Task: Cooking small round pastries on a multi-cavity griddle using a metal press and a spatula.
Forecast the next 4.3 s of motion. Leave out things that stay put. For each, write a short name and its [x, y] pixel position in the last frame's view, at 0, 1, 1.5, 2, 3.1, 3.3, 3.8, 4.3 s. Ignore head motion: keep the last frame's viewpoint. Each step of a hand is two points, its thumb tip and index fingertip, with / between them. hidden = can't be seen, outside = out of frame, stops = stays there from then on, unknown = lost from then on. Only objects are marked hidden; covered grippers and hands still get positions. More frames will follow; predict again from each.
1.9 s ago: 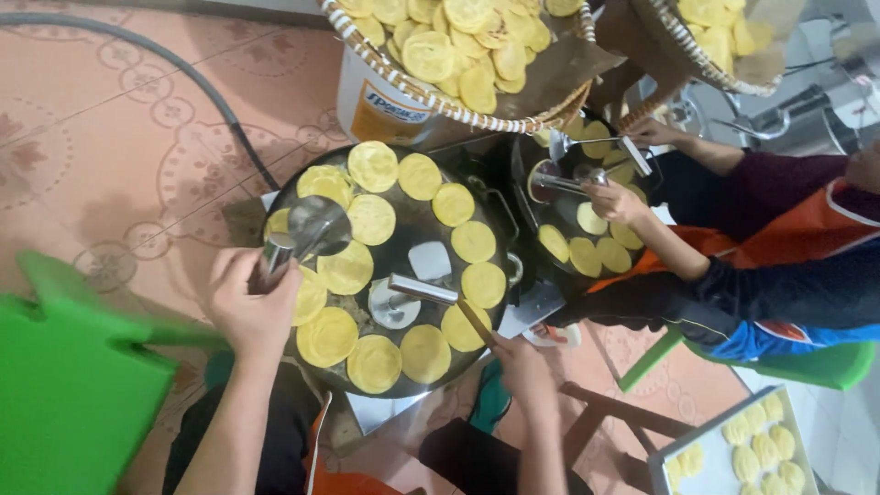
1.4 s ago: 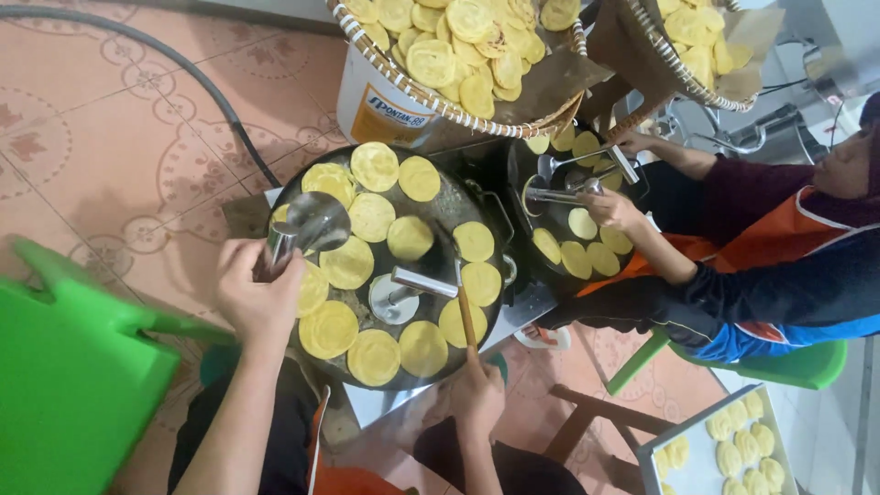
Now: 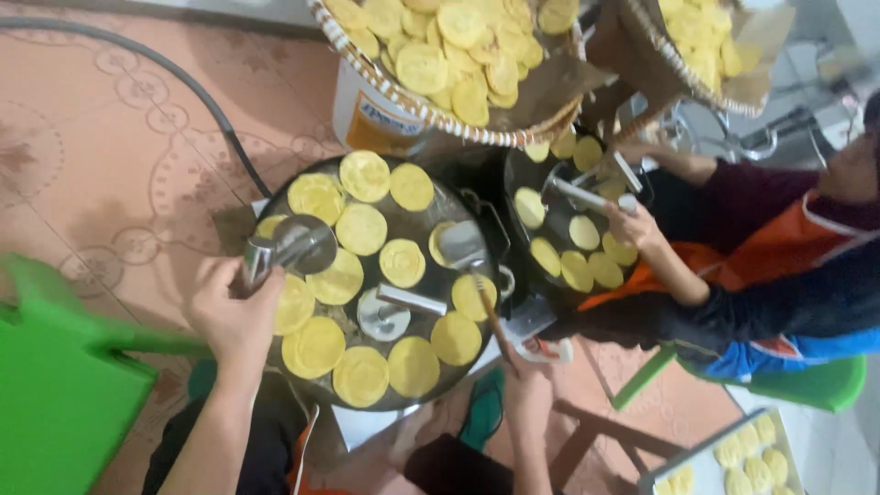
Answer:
wooden-handled metal spatula: [487, 305] [459, 277] [519, 283] [506, 347] [483, 372] [514, 401] [508, 343] [508, 340]
round metal press with handle: [282, 253] [266, 257] [274, 255] [282, 264] [251, 283] [269, 295] [295, 298] [263, 295]
flat round yellow pastry: [448, 243] [448, 244] [446, 208] stops
flat round yellow pastry: [474, 297] [474, 297] [474, 297] [474, 297] [474, 297] [474, 297] [494, 292] [470, 247]
flat round yellow pastry: [455, 338] [455, 338] [455, 338] [455, 338] [470, 334] [500, 337] [465, 329] [457, 301]
left hand: [276, 277]/[260, 270] [267, 273]/[252, 280] [275, 273]/[262, 276] [270, 281]/[259, 291] [229, 299]/[207, 325] [247, 305]/[210, 341] [276, 319]/[254, 322] [240, 310]/[218, 334]
right hand: [505, 362]/[504, 340] [482, 325]/[482, 304] [552, 335]/[549, 320] [532, 378]/[523, 371] [515, 421]/[499, 398] [542, 476]/[525, 440] [536, 391]/[524, 372] [548, 390]/[548, 392]

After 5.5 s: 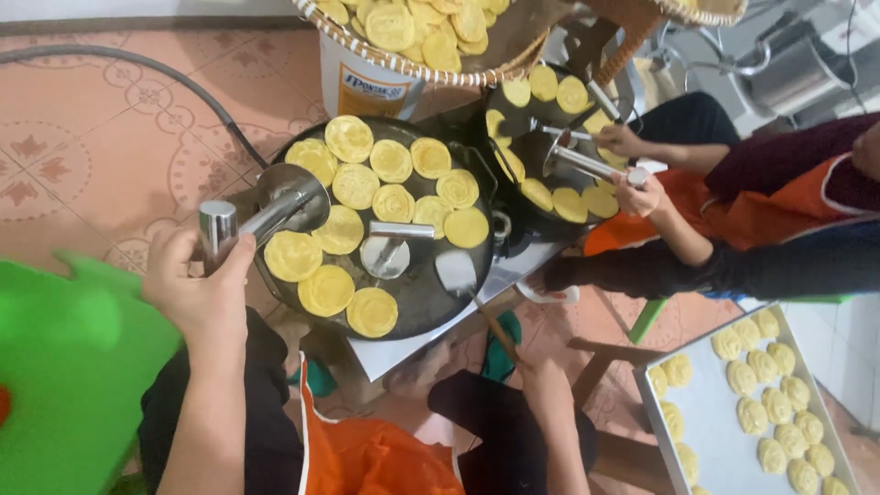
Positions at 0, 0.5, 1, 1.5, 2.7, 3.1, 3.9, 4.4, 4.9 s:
wooden-handled metal spatula: [491, 322] [497, 290] [512, 325] [493, 314] [407, 332] [469, 355] [509, 318] [484, 322] [455, 313]
round metal press with handle: [259, 220] [275, 220] [274, 216] [266, 211] [260, 206] [249, 203] [359, 183] [364, 169] [364, 169]
round metal press with handle: [392, 243] [392, 243] [392, 243] [392, 243] [392, 243] [392, 243] [392, 243] [404, 243] [374, 265]
flat round yellow pastry: [326, 290] [326, 290] [326, 290] [326, 290] [331, 285] [430, 297] stops
left hand: [244, 234]/[213, 271] [262, 238]/[240, 248] [263, 235]/[242, 249] [258, 233]/[241, 249] [250, 230]/[232, 245] [244, 227]/[227, 236] [371, 181]/[362, 181] [410, 241]/[406, 230] [381, 265]/[370, 260]
right hand: [527, 363]/[514, 361] [516, 325]/[522, 325] [537, 377]/[534, 353] [536, 329]/[532, 333] [450, 354]/[441, 342] [516, 420]/[508, 396] [540, 395]/[542, 369] [512, 381]/[512, 359] [490, 360]/[484, 340]

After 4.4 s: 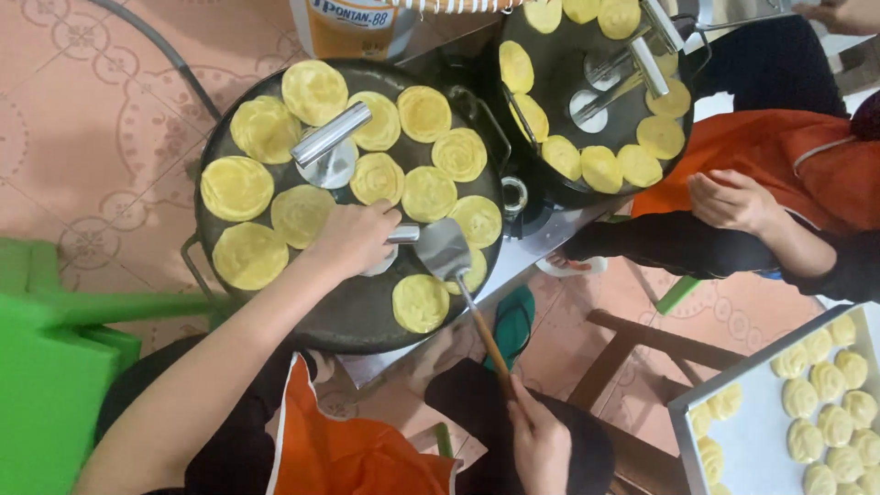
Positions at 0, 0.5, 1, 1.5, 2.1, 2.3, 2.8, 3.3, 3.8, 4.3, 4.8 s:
wooden-handled metal spatula: [484, 333] [448, 329] [421, 341] [411, 348] [422, 372] [502, 352] [695, 365] outside outside outside hidden
round metal press with handle: [382, 245] [344, 276] [306, 293] [186, 263] [232, 261] [342, 245] [388, 227] [373, 230] stops
flat round yellow pastry: hidden hidden [323, 311] [303, 301] [308, 307] stops
swirled yellow dough round: hidden hidden hidden hidden hidden hidden hidden hidden [819, 440] [787, 401] [744, 441]
swirled yellow dough round: hidden hidden hidden hidden hidden hidden hidden hidden [805, 416] [804, 384] [743, 433]
left hand: [389, 242]/[384, 227] [351, 278]/[336, 272] [287, 306]/[282, 295] [122, 301]/[105, 340] [167, 297]/[156, 322] [327, 257]/[317, 242] [435, 245]/[409, 200] [780, 475]/[797, 442] [831, 429]/[821, 431] [788, 390]/[791, 371] [748, 447]/[736, 408]
right hand: [515, 407]/[515, 379] [488, 389]/[481, 361] [479, 398]/[467, 370] [474, 390]/[457, 362] [472, 435]/[465, 409] [534, 435]/[542, 403] [686, 441]/[656, 412] outside outside outside unknown

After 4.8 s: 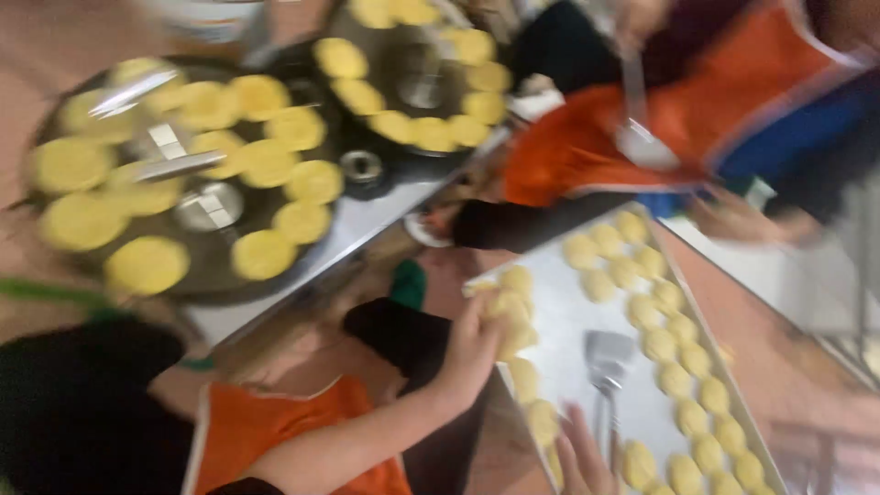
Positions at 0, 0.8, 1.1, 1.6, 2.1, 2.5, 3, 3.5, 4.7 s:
round metal press with handle: [195, 188] [195, 188] [195, 188] [210, 194] [256, 142] [220, 195] [219, 195] [219, 200] [214, 203]
swirled yellow dough round: [506, 313] [150, 272] [129, 250] [122, 246] [154, 189] hidden hidden hidden hidden
swirled yellow dough round: [492, 300] [302, 213] [272, 207] [259, 208] [259, 208] [259, 208] [259, 208] [259, 208] hidden
left hand: [502, 313]/[499, 289] [136, 277]/[136, 272] [119, 250]/[121, 246] [117, 238]/[113, 233] [142, 205]/[131, 182] outside outside outside [60, 162]/[60, 152]

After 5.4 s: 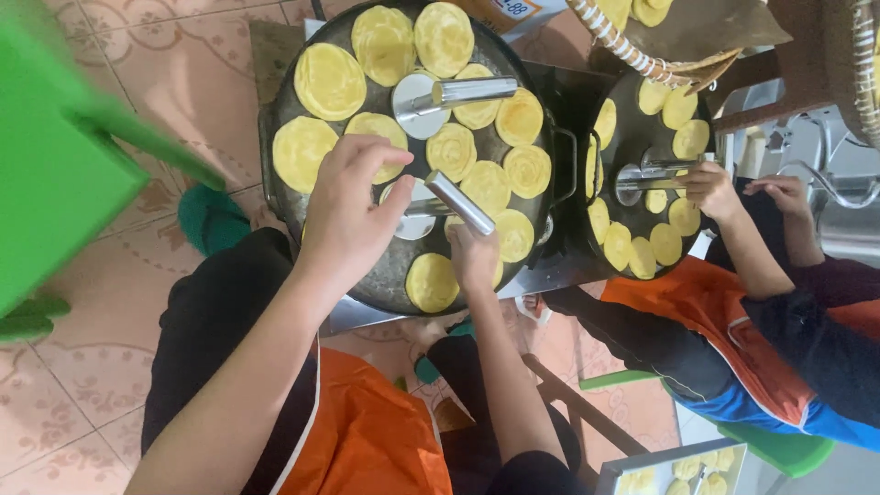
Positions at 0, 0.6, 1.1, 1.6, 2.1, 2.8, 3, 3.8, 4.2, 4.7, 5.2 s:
wooden-handled metal spatula: hidden hidden outside outside outside outside outside outside [512, 309] [497, 296] [505, 289]
round metal press with handle: [433, 208] [433, 208] [433, 208] [433, 208] [433, 208] [433, 208] [433, 208] [435, 210] [417, 221] [406, 232] [406, 231]
left hand: [408, 179]/[410, 160] [399, 183]/[402, 164] [412, 188]/[415, 177] [380, 163]/[390, 154] [392, 307]/[394, 298] [321, 304]/[323, 293] [332, 251]/[345, 240] [465, 241]/[487, 220] [429, 221]/[437, 222] [411, 233]/[424, 232] [410, 232]/[422, 234]
right hand: [450, 232]/[451, 228] [482, 268]/[481, 266] [528, 359]/[523, 353] outside outside outside outside [540, 494]/[540, 469] [513, 339]/[518, 314] [499, 319]/[503, 296] [505, 317]/[509, 294]

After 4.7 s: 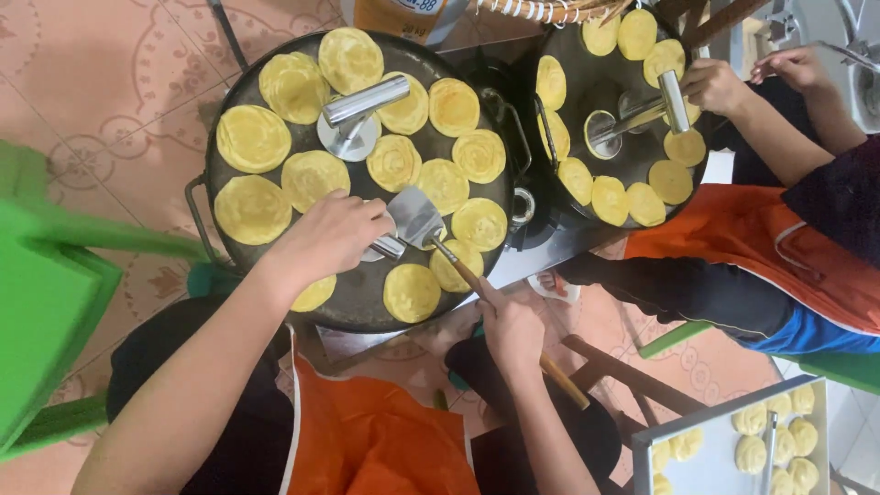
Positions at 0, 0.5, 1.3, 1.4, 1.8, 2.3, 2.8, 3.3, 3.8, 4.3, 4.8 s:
wooden-handled metal spatula: [473, 281] [476, 271] [457, 281] [453, 281] [488, 293] [423, 304] [444, 336] [395, 339] [385, 329] [448, 318] [480, 287]
round metal press with handle: [377, 243] [375, 244] [356, 243] [352, 243] [282, 201] [187, 164] [202, 167] [199, 165] [177, 167] [185, 167] [220, 171]
swirled yellow dough round: hidden hidden hidden hidden [313, 263] [314, 245] [341, 267] [339, 272] [339, 269] [346, 283] [346, 283]
swirled yellow dough round: [427, 231] [427, 231] [427, 231] [427, 231] [427, 231] [427, 231] [427, 231] [427, 231] [427, 231] [427, 231] [390, 226]
left hand: [360, 243]/[371, 238] [358, 242]/[369, 241] [338, 246]/[348, 252] [329, 248]/[340, 254] [254, 244]/[228, 225] [155, 193]/[127, 215] [160, 188]/[139, 207] [158, 190]/[140, 209] [134, 190]/[110, 227] [143, 189]/[120, 226] [187, 195]/[152, 198]
right hand: [485, 304]/[485, 279] [487, 299]/[488, 275] [473, 301]/[472, 279] [469, 303]/[467, 280] [497, 313]/[491, 292] [434, 326]/[437, 307] [486, 364]/[461, 341] [425, 357]/[408, 325] [419, 356]/[410, 325] [473, 349]/[465, 322] [499, 314]/[498, 292]

